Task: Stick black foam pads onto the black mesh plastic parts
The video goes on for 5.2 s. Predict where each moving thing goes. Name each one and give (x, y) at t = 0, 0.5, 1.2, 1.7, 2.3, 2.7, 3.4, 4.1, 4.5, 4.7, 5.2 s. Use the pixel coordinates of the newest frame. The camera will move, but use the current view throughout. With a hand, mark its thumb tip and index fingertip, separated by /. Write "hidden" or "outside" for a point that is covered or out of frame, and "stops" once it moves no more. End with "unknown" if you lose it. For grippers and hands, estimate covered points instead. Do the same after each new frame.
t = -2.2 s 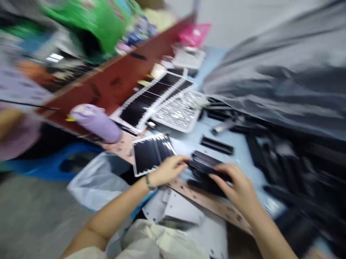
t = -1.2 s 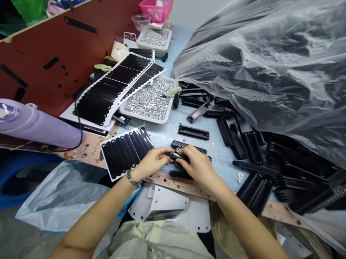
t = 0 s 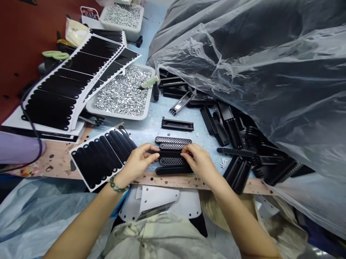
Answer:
black foam pad: (170, 153) (170, 152) (179, 152) (180, 153) (173, 152) stops
black foam pad: hidden hidden hidden hidden hidden (151, 217) (182, 201) (164, 163) (171, 163) (174, 163) (174, 163)
left hand: (160, 154)/(158, 152) (161, 153)/(158, 151) (172, 172)/(174, 156) (180, 171)/(181, 154) (147, 225)/(146, 209) (150, 226)/(151, 216) (150, 212)/(147, 220) (159, 166)/(166, 159) (165, 164)/(166, 162) stops
right hand: (185, 153)/(184, 155) (183, 151)/(188, 148) (187, 156)/(188, 151) (190, 150)/(190, 156) (178, 215)/(171, 214) (155, 222)/(151, 214) (187, 193)/(179, 195) (169, 166)/(166, 162) (177, 165)/(178, 159) (185, 162)/(182, 163) (185, 161)/(184, 162)

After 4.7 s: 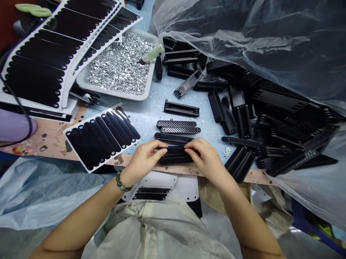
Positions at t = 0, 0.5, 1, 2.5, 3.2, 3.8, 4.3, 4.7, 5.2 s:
black foam pad: (176, 150) (176, 150) (180, 148) (184, 148) (184, 149) (177, 150) stops
black foam pad: hidden hidden hidden hidden hidden (146, 209) (153, 209) (202, 177) (164, 129)
left hand: (166, 150)/(168, 147) (167, 150)/(168, 147) (166, 152)/(167, 147) (171, 166)/(177, 151) (174, 167)/(177, 151) (139, 206)/(136, 201) (149, 201)/(149, 204) (138, 200)/(137, 199) (161, 133)/(164, 125)
right hand: (189, 149)/(186, 150) (188, 148)/(188, 149) (198, 153)/(197, 150) (197, 146)/(199, 148) (195, 148)/(200, 150) (162, 207)/(157, 207) (158, 201)/(150, 196) (204, 168)/(197, 161) (168, 130)/(167, 129)

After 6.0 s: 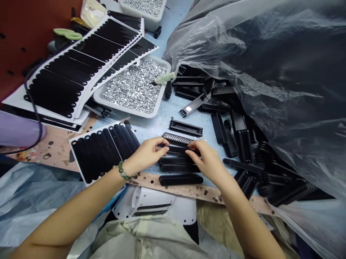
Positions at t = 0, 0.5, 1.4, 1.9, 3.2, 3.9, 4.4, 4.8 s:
black foam pad: hidden hidden (145, 225) (144, 218) (187, 141) (171, 135) (179, 140) (180, 140)
left hand: (171, 148)/(170, 147) (174, 154)/(174, 152) (134, 227)/(131, 224) (140, 224)/(138, 229) (156, 143)/(158, 132) (169, 136)/(169, 134) (170, 139)/(171, 137) (171, 138)/(171, 138)
right hand: (186, 151)/(188, 148) (191, 155)/(194, 154) (155, 225)/(151, 226) (145, 227)/(142, 217) (183, 143)/(179, 136) (172, 139)/(173, 132) (192, 137)/(190, 139) (192, 138)/(190, 139)

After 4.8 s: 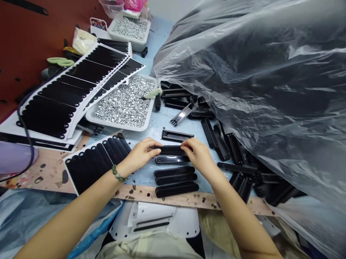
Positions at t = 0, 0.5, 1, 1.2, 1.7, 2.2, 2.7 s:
black foam pad: (171, 150) (173, 146) (180, 151) hidden hidden hidden hidden
bunch of black mesh plastic parts: (175, 170) (175, 170) (182, 174) (184, 166) (186, 164) (155, 169) (142, 203)
black plastic part: hidden hidden hidden hidden hidden (190, 168) (184, 165)
left hand: (163, 149)/(163, 148) (174, 169)/(175, 148) (179, 209)/(187, 160) (179, 185)/(184, 148) (184, 188)/(179, 145) (162, 194)/(158, 172) (143, 224)/(141, 199)
right hand: (183, 146)/(181, 148) (177, 162)/(174, 148) (213, 181)/(207, 168) (208, 192)/(204, 181) (216, 201)/(210, 189) (185, 181)/(193, 171) (185, 174)/(187, 159)

